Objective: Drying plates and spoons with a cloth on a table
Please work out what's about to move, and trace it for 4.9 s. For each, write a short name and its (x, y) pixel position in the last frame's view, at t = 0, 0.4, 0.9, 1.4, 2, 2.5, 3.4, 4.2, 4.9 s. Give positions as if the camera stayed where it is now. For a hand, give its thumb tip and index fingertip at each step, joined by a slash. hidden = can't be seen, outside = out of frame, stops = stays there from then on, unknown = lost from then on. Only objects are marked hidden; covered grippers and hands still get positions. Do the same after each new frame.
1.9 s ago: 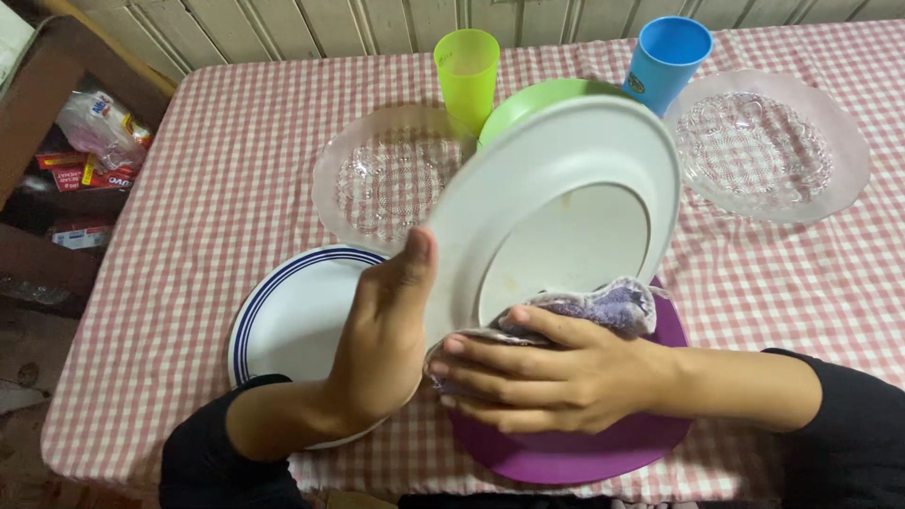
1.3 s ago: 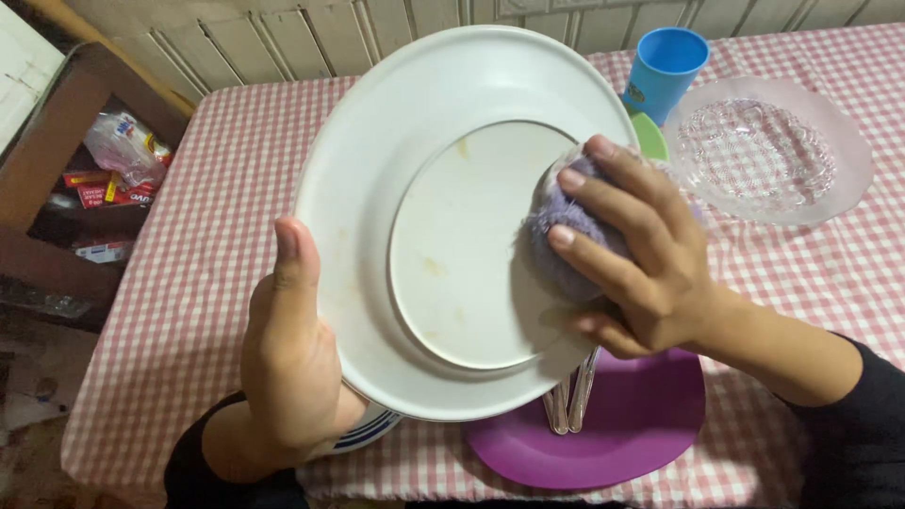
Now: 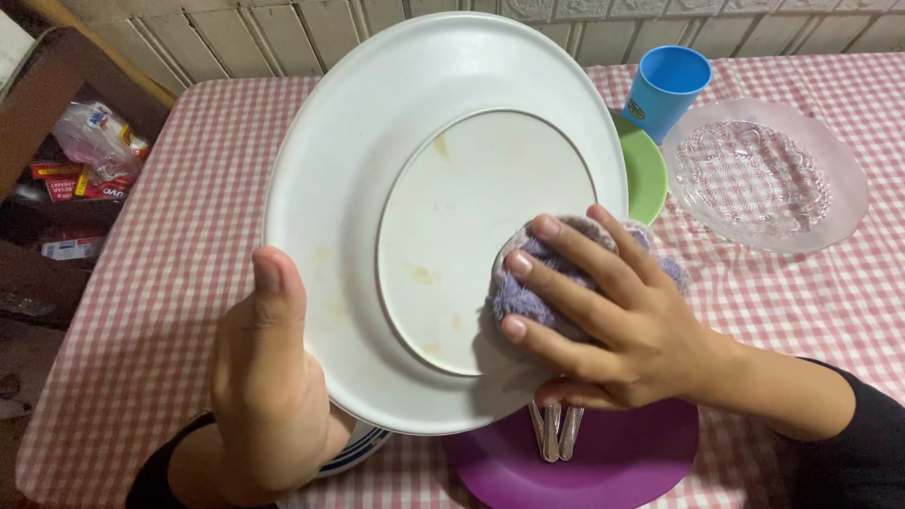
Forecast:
white plate with blue stripes: (452, 226) (547, 254) (558, 339) (503, 325) (475, 363) (478, 322) (490, 306) (544, 225) (496, 222)
purple cloth: (552, 283) (553, 332) (732, 343) (589, 439) (643, 424) (569, 419) (570, 425) (747, 299) (675, 298)
left hand: (304, 304)/(266, 273) (428, 325)/(411, 381) (495, 411)/(532, 381) (494, 403)/(508, 379) (440, 446)/(469, 424) (470, 382)/(484, 374) (470, 372)/(492, 365) (330, 236)/(219, 81) (319, 206)/(381, 160)
right hand: (544, 412)/(509, 326) (521, 415)/(474, 410) (685, 401)/(706, 273) (638, 504)/(550, 403) (615, 399)/(598, 378) (567, 409)/(535, 371) (569, 407)/(542, 374) (679, 298)/(657, 251) (664, 370)/(599, 250)

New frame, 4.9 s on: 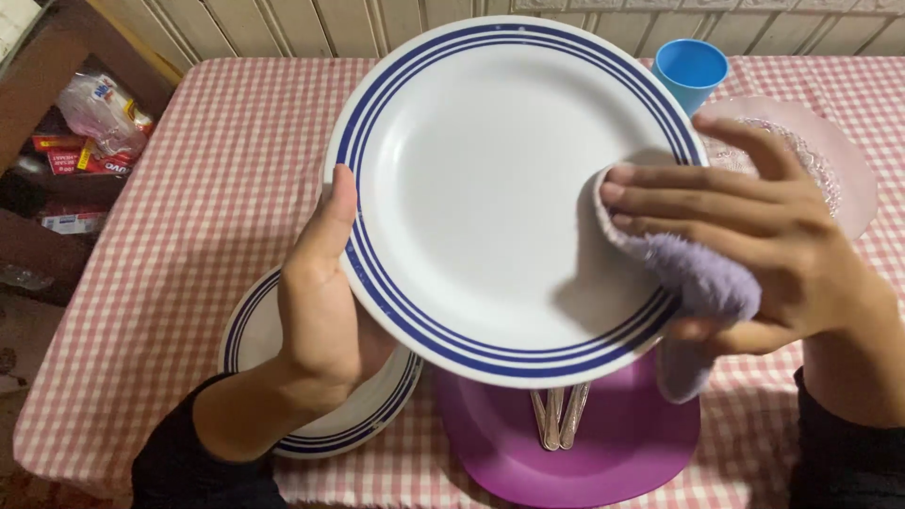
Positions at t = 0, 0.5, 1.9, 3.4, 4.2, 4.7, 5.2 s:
white plate with blue stripes: (516, 201) (560, 290) (548, 281) (534, 305) (164, 219) (260, 337) (302, 336)
purple cloth: (693, 283) (545, 367) (587, 421) (648, 395) (670, 235) (628, 299) (622, 299)
left hand: (340, 176)/(401, 135) (474, 245)/(525, 218) (522, 364)/(554, 315) (502, 391)/(546, 339) (119, 186)/(59, 113) (226, 290)/(218, 246) (263, 289)/(247, 261)
right hand: (679, 353)/(617, 234) (534, 419)/(488, 295) (605, 433)/(584, 383) (641, 360)/(641, 341) (625, 251)/(630, 245) (595, 379)/(632, 338) (580, 360)/(623, 337)

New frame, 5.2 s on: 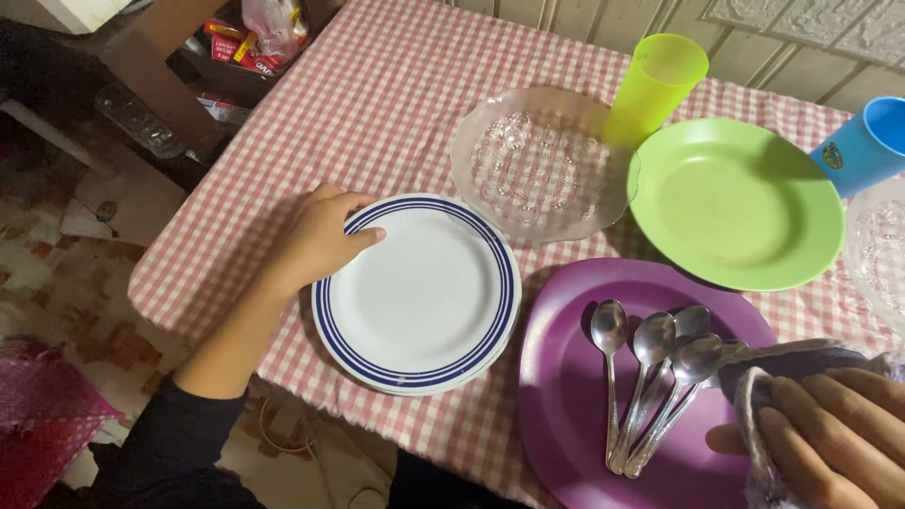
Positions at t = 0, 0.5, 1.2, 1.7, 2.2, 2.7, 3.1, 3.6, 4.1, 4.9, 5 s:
white plate with blue stripes: (414, 290) (519, 298) stops
purple cloth: (785, 382) (799, 396) outside (759, 302) outside (728, 330) outside (862, 321) (877, 427) outside (778, 480)
clear patterned glass bowl: (540, 164) (546, 164) (634, 173) (811, 246) (743, 291) (729, 266) (817, 333) (752, 268) (797, 368) (756, 322) (742, 307)
left hand: (384, 232)/(374, 200) (560, 256)/(572, 209) (596, 228)/(562, 224) (789, 217)/(812, 287) (667, 185)/(716, 234) (659, 199)/(713, 244) (747, 322)/(766, 340) (592, 159)/(681, 223) (741, 483)/(758, 444) (687, 448)/(700, 423) (685, 433)/(692, 403)
right hand: (703, 425)/(774, 423) (747, 384)/(797, 347) outside (721, 487)/(694, 386) outside (694, 501)/(662, 417) outside (797, 344)/(846, 343) outside outside/(808, 468) outside/(760, 463)

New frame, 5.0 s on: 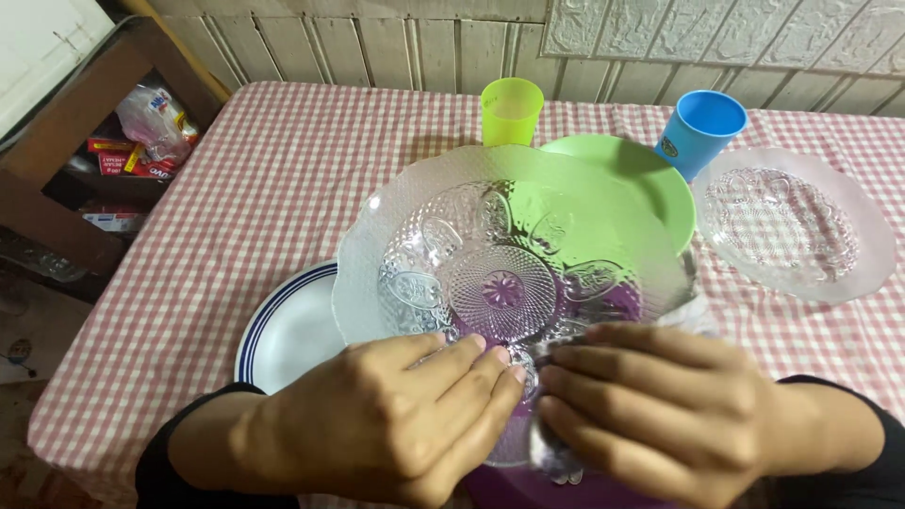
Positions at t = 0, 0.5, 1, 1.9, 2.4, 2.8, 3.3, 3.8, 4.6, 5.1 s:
purple cloth: (566, 424) (676, 354) (666, 344) (701, 306) (637, 192) (636, 198) (639, 205) (641, 284) (692, 218) (664, 296)
clear patterned glass bowl: (506, 294) (493, 326) (508, 337) (557, 296) (592, 161) (582, 171) (573, 169) (525, 192) (484, 203) (354, 203)
left hand: (494, 410)/(510, 381) (489, 439)/(500, 422) (509, 454)/(509, 444) (499, 458)/(518, 411) (559, 402)/(613, 385) outside/(589, 508) (395, 156)/(305, 67) (382, 146)/(440, 114) (264, 143)/(299, 102) (234, 161)/(276, 156)
right hand: (590, 456)/(559, 415) (664, 356)/(627, 345) (666, 352)/(614, 346) (692, 414)/(643, 404) (636, 219)/(617, 221) (654, 234)/(617, 229) (622, 259)/(615, 244) (613, 293)/(607, 250) (570, 284)/(549, 277) (602, 241)/(591, 213)

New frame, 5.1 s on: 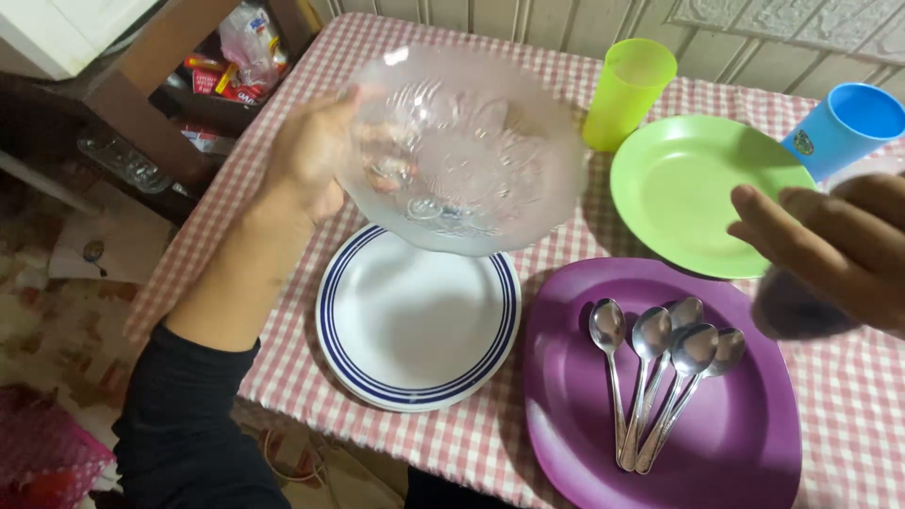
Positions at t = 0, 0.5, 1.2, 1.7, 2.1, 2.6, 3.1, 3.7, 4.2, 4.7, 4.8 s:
white plate with blue stripes: (419, 314) (419, 314) (419, 314) (419, 314) (419, 314) (419, 314) (428, 298) (475, 251) (497, 251) stops
purple cloth: (806, 304) (859, 393) (820, 373) (799, 387) (763, 344) (757, 333) (766, 341) (774, 353) (809, 354) (849, 314) (843, 206)
clear patterned glass bowl: (460, 153) (488, 169) (404, 250) (407, 290) (418, 298) (422, 302) (431, 296) (474, 252) (497, 251) stops
green plastic plate: (707, 191) (707, 191) (707, 191) (707, 191) (707, 191) (720, 187) (718, 195) (721, 198) (777, 172) (697, 155) (693, 131)
left hand: (360, 89)/(391, 92) (410, 139)/(424, 135) (334, 188)/(358, 173) (360, 228)/(372, 220) (365, 208)/(373, 225) (356, 193)/(366, 200) (377, 233)/(374, 228) (462, 164)/(454, 172) (449, 102)/(440, 79) (582, 36)/(563, 92) (591, 20)/(539, 88)
right hand: (735, 234)/(737, 200) (773, 312)/(790, 272) (782, 302)/(756, 297) (717, 312)/(726, 281) (696, 264)/(713, 235) (648, 263)/(684, 250) (665, 254)/(701, 263) (678, 264)/(695, 271) (812, 273)/(812, 286) outside outside

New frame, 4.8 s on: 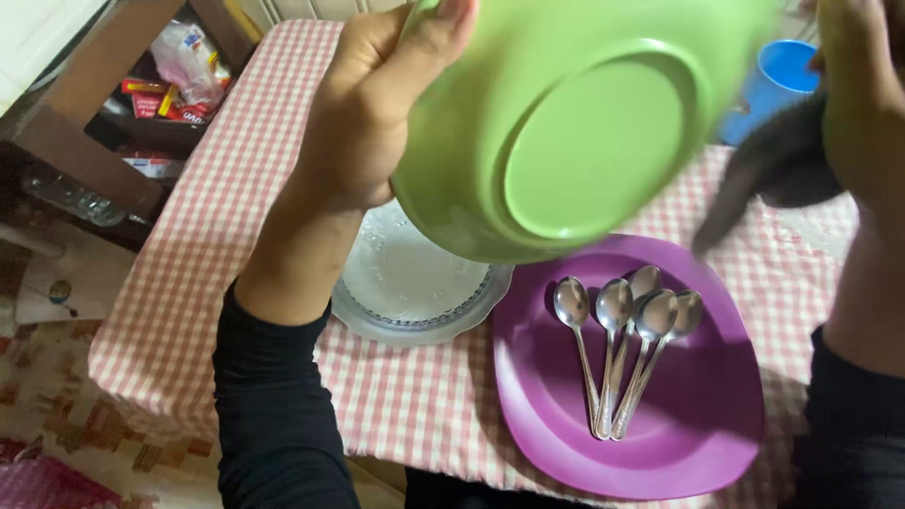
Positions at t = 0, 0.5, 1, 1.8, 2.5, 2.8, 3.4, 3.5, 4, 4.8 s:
purple cloth: (778, 163) (690, 163) (736, 133) (676, 192) (697, 87) (705, 175) (725, 107) (679, 146) (761, 242) (768, 227)
green plastic plate: (587, 113) (593, 124) (680, 97) (714, 100) (546, 86) (716, 92) (515, 91) (512, 61) (712, 170) (716, 141)
left hand: (466, 10)/(433, 86) (547, 96)/(509, 191) (610, 180)/(557, 235) (628, 210)/(585, 253) (396, 139)/(420, 105) (586, 234)/(594, 241) (302, 136)/(350, 77) (320, 101)/(352, 31) (614, 274)/(575, 294) (542, 302)/(554, 272)
right hand: outside/(862, 74) (553, 269)/(573, 220) (725, 254)/(794, 172) (626, 258)/(647, 242) (657, 180)/(716, 57) (567, 280)/(583, 285) (670, 196)/(749, 92) (637, 239)/(679, 162) (717, 277)/(730, 203) (613, 310)/(635, 303)

